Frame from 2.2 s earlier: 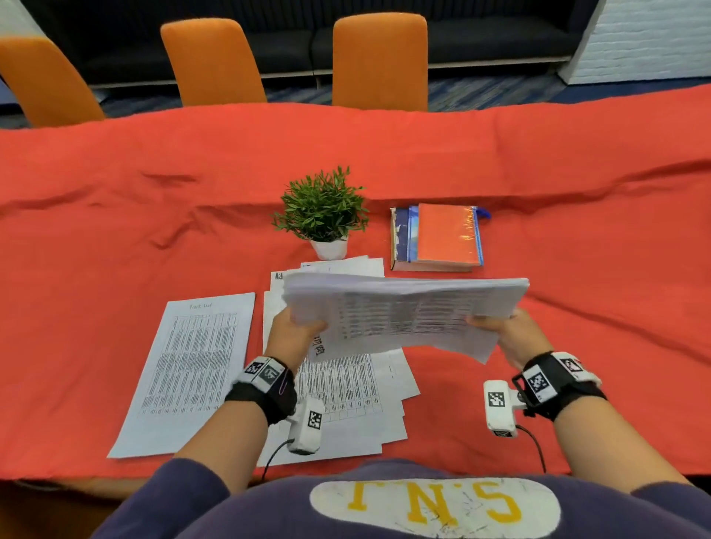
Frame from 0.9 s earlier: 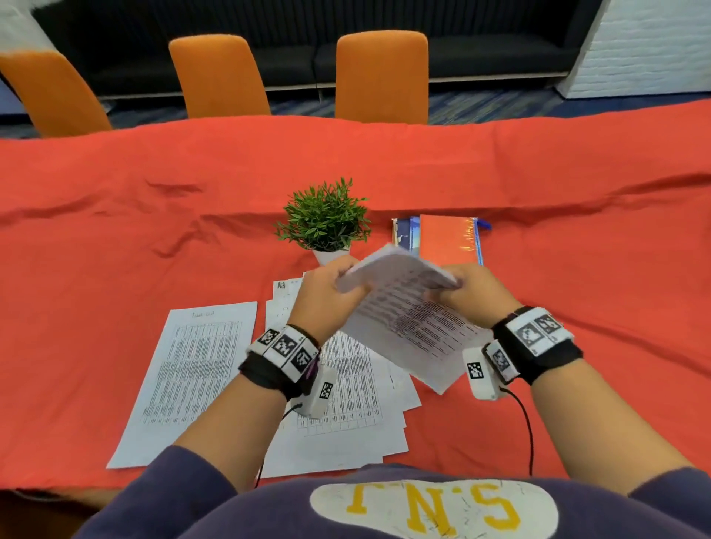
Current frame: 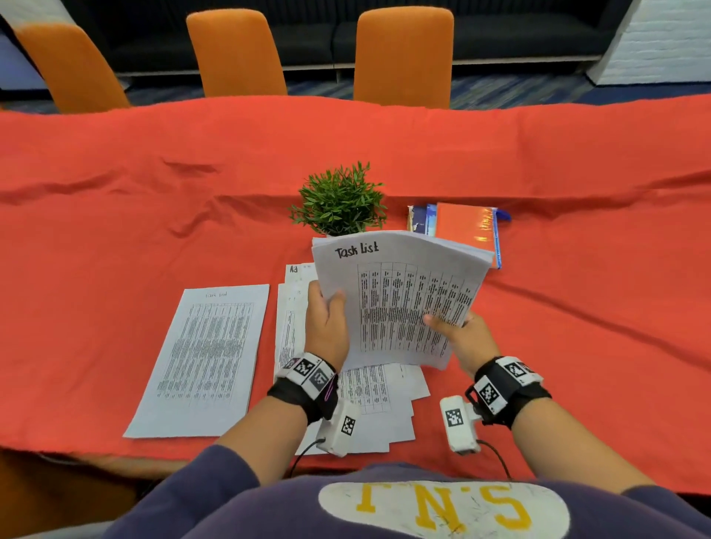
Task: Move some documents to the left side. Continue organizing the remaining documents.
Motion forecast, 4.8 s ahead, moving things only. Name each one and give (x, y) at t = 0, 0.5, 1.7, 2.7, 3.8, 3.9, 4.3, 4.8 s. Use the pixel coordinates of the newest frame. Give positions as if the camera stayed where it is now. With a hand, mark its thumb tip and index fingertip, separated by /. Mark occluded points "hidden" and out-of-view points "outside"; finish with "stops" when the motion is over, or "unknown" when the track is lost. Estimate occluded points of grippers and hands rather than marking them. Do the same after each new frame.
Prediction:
stack of printed papers headed 'Task list': (400, 300) (378, 282) (206, 356) stops
batch of printed sheets headed IT, Admin and Task List: (364, 393) (364, 393) (364, 393) (341, 338) (409, 323) (415, 325) (421, 334) (424, 330)
left hand: (337, 292)/(341, 279) (320, 306)/(322, 300) (160, 358)/(160, 354) (296, 362)/(281, 345) (352, 323)/(350, 322) (340, 340)/(337, 333) (337, 337)/(330, 331) (332, 334)/(331, 339)
right hand: (422, 317)/(424, 302) (407, 310)/(409, 296) (251, 347)/(257, 345) (436, 345)/(437, 344) (456, 328)/(467, 312) (468, 332)/(469, 320) (477, 343)/(476, 329) (476, 341)/(475, 328)

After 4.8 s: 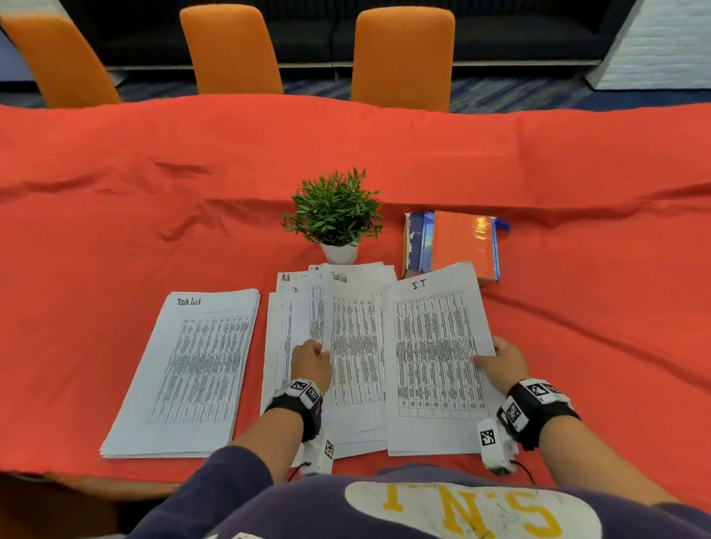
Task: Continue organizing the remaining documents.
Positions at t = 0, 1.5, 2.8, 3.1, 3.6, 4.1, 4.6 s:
batch of printed sheets headed IT, Admin and Task List: (420, 356) (402, 355) (409, 356) (409, 351) (427, 320) (394, 359) (400, 358)
left hand: (324, 349)/(322, 354) (327, 369)/(333, 357) (318, 355)/(307, 344) (298, 344)/(305, 332) (309, 283)/(311, 279) (335, 337)/(333, 327) (333, 350)/(333, 343)
right hand: (473, 359)/(472, 345) (454, 354)/(455, 335) (462, 359)/(461, 345) (479, 354)/(481, 337) (506, 331)/(511, 315) (444, 344)/(435, 336) (449, 368)/(441, 349)

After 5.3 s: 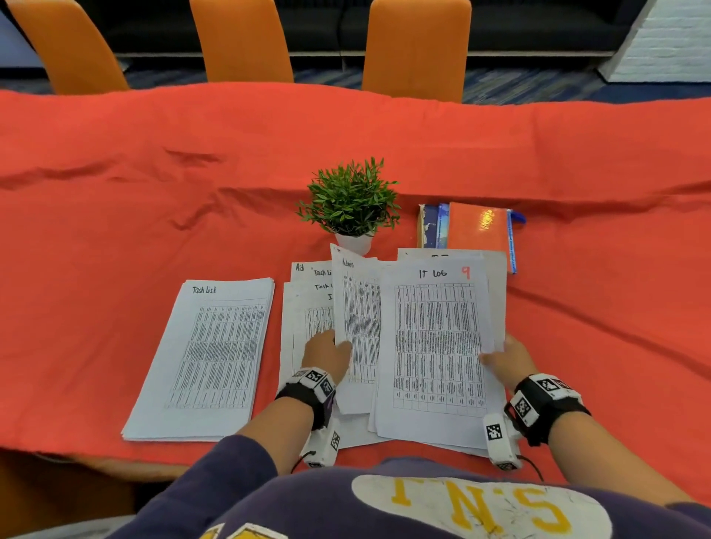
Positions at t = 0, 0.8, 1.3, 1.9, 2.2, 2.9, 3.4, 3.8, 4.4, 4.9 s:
batch of printed sheets headed IT, Admin and Task List: (428, 347) (427, 348) (424, 347) (424, 301) (411, 322) (402, 349) (416, 347) (407, 345) (420, 348) (418, 347)
left hand: (341, 341)/(338, 353) (315, 376)/(318, 368) (326, 346)/(328, 351) (306, 295)/(311, 282) (341, 319)/(327, 288) (347, 351)/(340, 326) (293, 371)/(279, 350) (302, 328)/(302, 333) (320, 344)/(305, 327) (324, 337)/(313, 313)
right hand: (481, 358)/(482, 338) (482, 358)/(481, 338) (481, 357)/(481, 343) (526, 323)/(529, 322) (483, 337)/(474, 322) (439, 362)/(435, 339) (460, 356)/(458, 340) (462, 355)/(462, 338) (473, 356)/(472, 338) (471, 355)/(473, 337)

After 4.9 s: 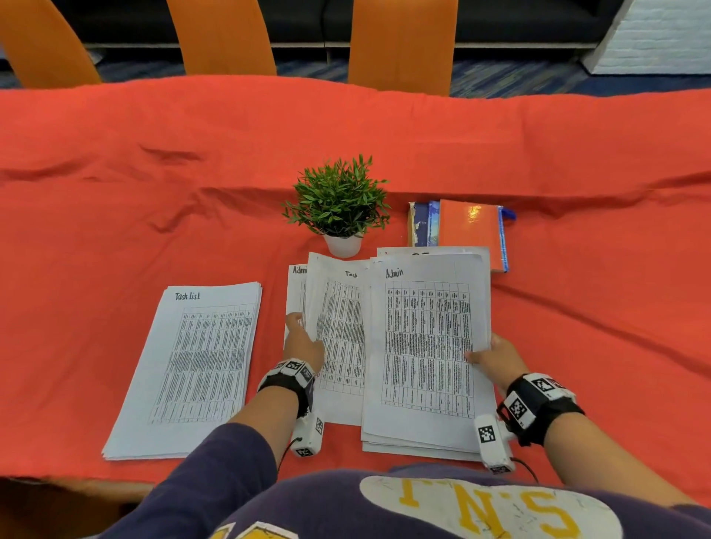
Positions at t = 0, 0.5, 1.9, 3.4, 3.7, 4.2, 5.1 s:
batch of printed sheets headed IT, Admin and Task List: (411, 351) (414, 338) (412, 345) (409, 311) (408, 308) (380, 264) (416, 319)
left hand: (315, 343)/(303, 318) (286, 338)/(281, 343) (356, 337)/(354, 324) (369, 280)/(350, 268) (370, 285)/(353, 263) (331, 248)/(325, 235) (339, 325)/(333, 309)
right hand: (466, 358)/(467, 339) (483, 349)/(485, 331) (474, 347)/(466, 339) (438, 292)/(449, 260) (434, 295)/(443, 276) (452, 331)/(457, 314) (484, 335)/(486, 309)

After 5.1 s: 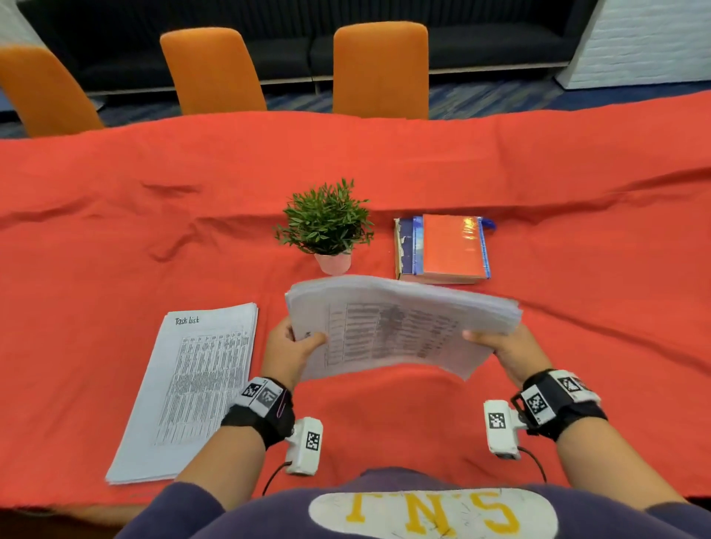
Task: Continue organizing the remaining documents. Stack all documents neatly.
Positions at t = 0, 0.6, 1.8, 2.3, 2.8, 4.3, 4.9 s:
batch of printed sheets headed IT, Admin and Task List: (400, 326) (398, 333) (405, 331) (397, 297) (386, 293) (192, 370) (193, 383)
left hand: (328, 336)/(321, 321) (318, 317)/(313, 324) (341, 325)/(337, 314) (345, 291)/(336, 295) (334, 288)/(330, 275) (140, 366)/(145, 363) (149, 380)/(147, 378)
right hand: (464, 336)/(465, 312) (461, 342)/(461, 319) (470, 331)/(476, 309) (424, 290)/(423, 285) (416, 307)/(419, 289) (235, 363)/(241, 363) (231, 374)/(240, 377)

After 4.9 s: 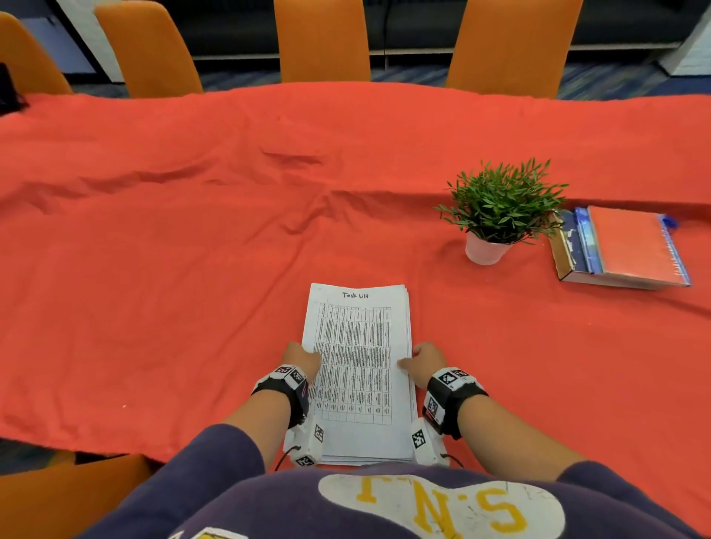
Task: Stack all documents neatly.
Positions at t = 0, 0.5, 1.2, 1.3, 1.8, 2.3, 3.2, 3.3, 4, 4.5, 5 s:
batch of printed sheets headed IT, Admin and Task List: (358, 367) (425, 346) (657, 317) (655, 332) (652, 334) (636, 267) (659, 361) (666, 357) (678, 352) (681, 350) (673, 349)
left hand: (315, 358)/(306, 355) (390, 327)/(374, 324) (598, 321)/(591, 296) (605, 325)/(591, 299) (611, 325)/(618, 307) (620, 288)/(566, 278) (569, 351)/(562, 331) (574, 344)/(567, 330) (582, 317)/(572, 334) (587, 320)/(579, 338) (617, 346)/(569, 328)
right hand: (400, 362)/(407, 366) (459, 352)/(462, 343) (696, 347)/(695, 314) (686, 350)/(686, 319) (668, 366)/(670, 344) outside/(710, 320) outside outside outside outside outside

